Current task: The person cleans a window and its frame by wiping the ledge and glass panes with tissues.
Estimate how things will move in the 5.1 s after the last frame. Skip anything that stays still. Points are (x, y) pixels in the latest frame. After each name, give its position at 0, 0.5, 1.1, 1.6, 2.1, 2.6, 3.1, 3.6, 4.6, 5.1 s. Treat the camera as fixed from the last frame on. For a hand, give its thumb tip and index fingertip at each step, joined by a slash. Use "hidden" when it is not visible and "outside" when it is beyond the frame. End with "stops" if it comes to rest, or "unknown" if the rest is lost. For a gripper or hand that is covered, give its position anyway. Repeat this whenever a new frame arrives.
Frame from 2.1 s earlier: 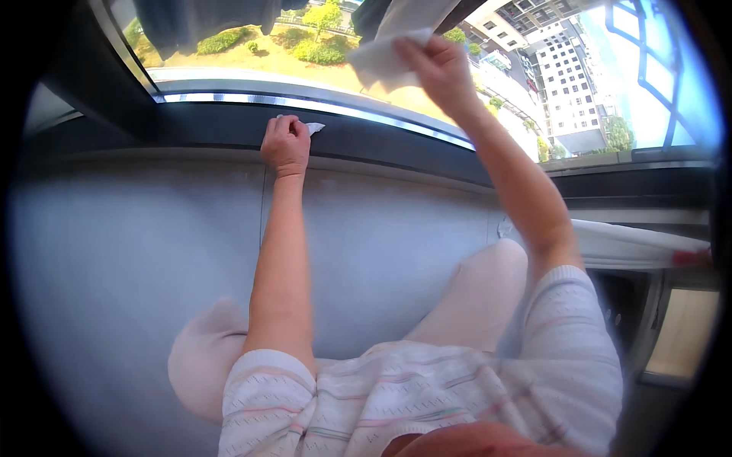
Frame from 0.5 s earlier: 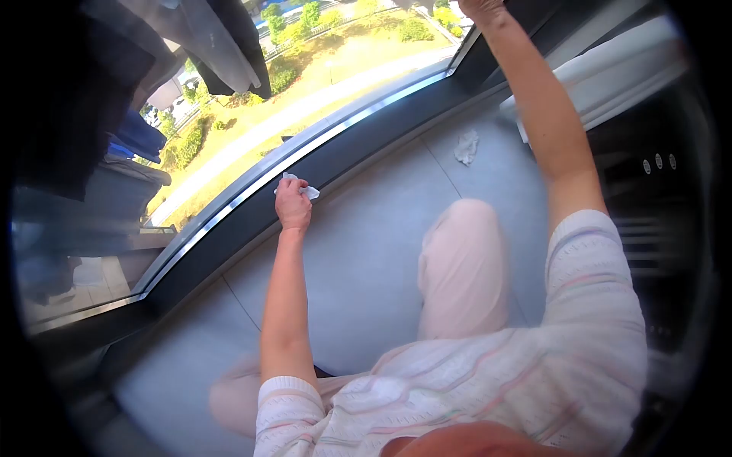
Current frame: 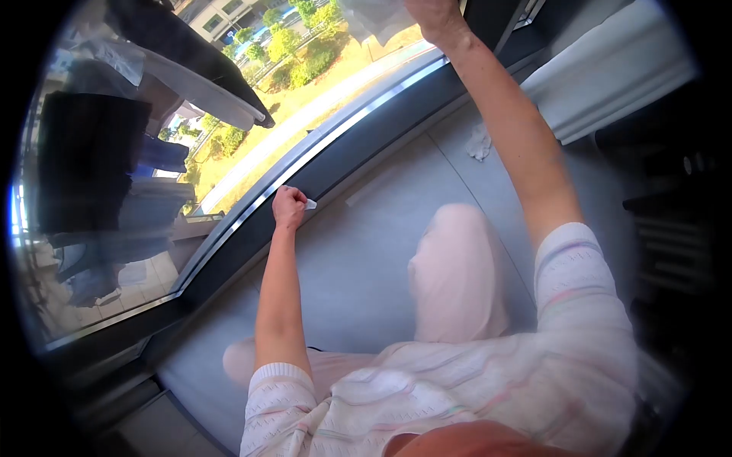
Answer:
large white tissue: (375, 17) (364, 50) (371, 61) (368, 60) (370, 59) (374, 59) (367, 54) (385, 53) (375, 50) (374, 49)
right hand: outside/(384, 2) (382, 33)/(378, 43) (384, 47)/(380, 49) (379, 41)/(375, 40) (383, 38)/(376, 40) (386, 37)/(379, 43) (384, 34)/(378, 43) (390, 33)/(387, 42) (378, 35)/(378, 42) (379, 33)/(376, 36)

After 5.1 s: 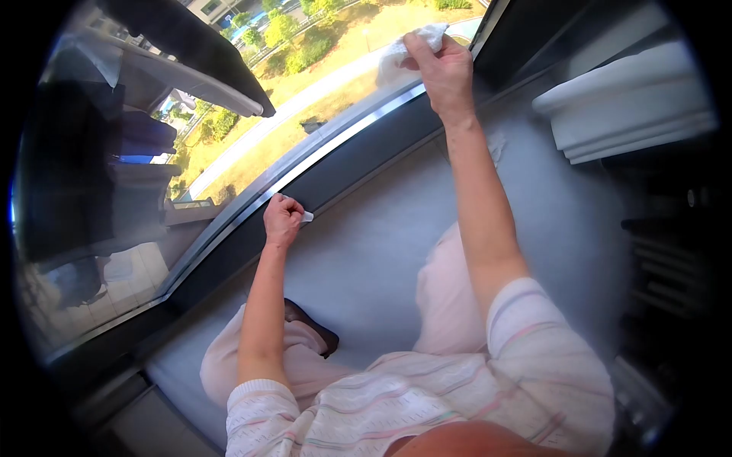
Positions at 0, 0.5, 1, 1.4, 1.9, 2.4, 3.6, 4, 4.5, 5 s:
large white tissue: (401, 55) (404, 58) (402, 51) (397, 57) (400, 55) (404, 58) (422, 80) (443, 57) (448, 70) (455, 84)
right hand: (411, 36)/(405, 39) (416, 38)/(411, 41) (411, 38)/(407, 36) (407, 39)/(403, 43) (412, 38)/(409, 38) (413, 38)/(409, 43) (428, 54)/(424, 60) (460, 36)/(450, 40) (465, 53)/(457, 53) (465, 46)/(475, 45)

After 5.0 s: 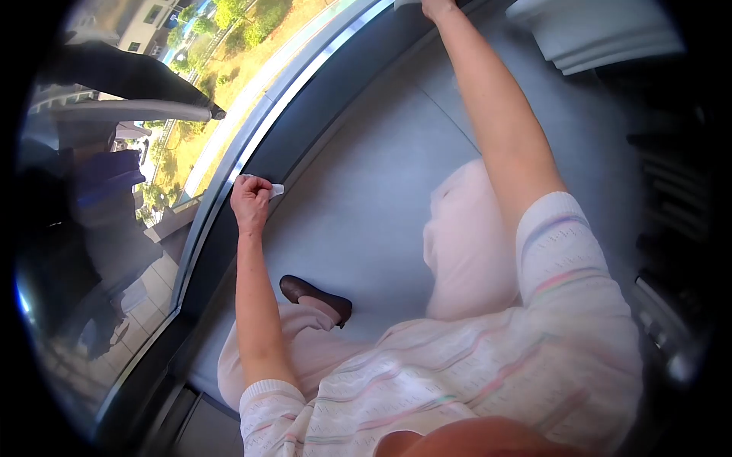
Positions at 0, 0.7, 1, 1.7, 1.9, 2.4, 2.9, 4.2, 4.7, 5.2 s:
large white tissue: (406, 3) (336, 65) (420, 7) (274, 166) (298, 146) (285, 94) (77, 268) (485, 151) (514, 203) (503, 192)
small crumpled white tissue: (277, 190) (276, 189) (273, 192) (325, 212) (322, 223) (321, 223) (276, 301) (343, 127) (424, 92) (461, 87)
left hand: (262, 189)/(267, 187) (261, 190)/(266, 186) (259, 188)/(258, 184) (306, 214)/(310, 210) (307, 230)/(306, 223) (313, 227)/(314, 223) (257, 303)/(261, 293) (325, 113)/(340, 102) (440, 68)/(435, 66) (467, 81)/(461, 77)
right hand: outside (333, 72)/(327, 65) (415, 10)/(409, 1) (282, 177)/(275, 172) (304, 155)/(289, 155) (277, 66)/(277, 65) (60, 248)/(69, 237) (496, 141)/(493, 146) (522, 200)/(527, 207) (514, 194)/(512, 198)

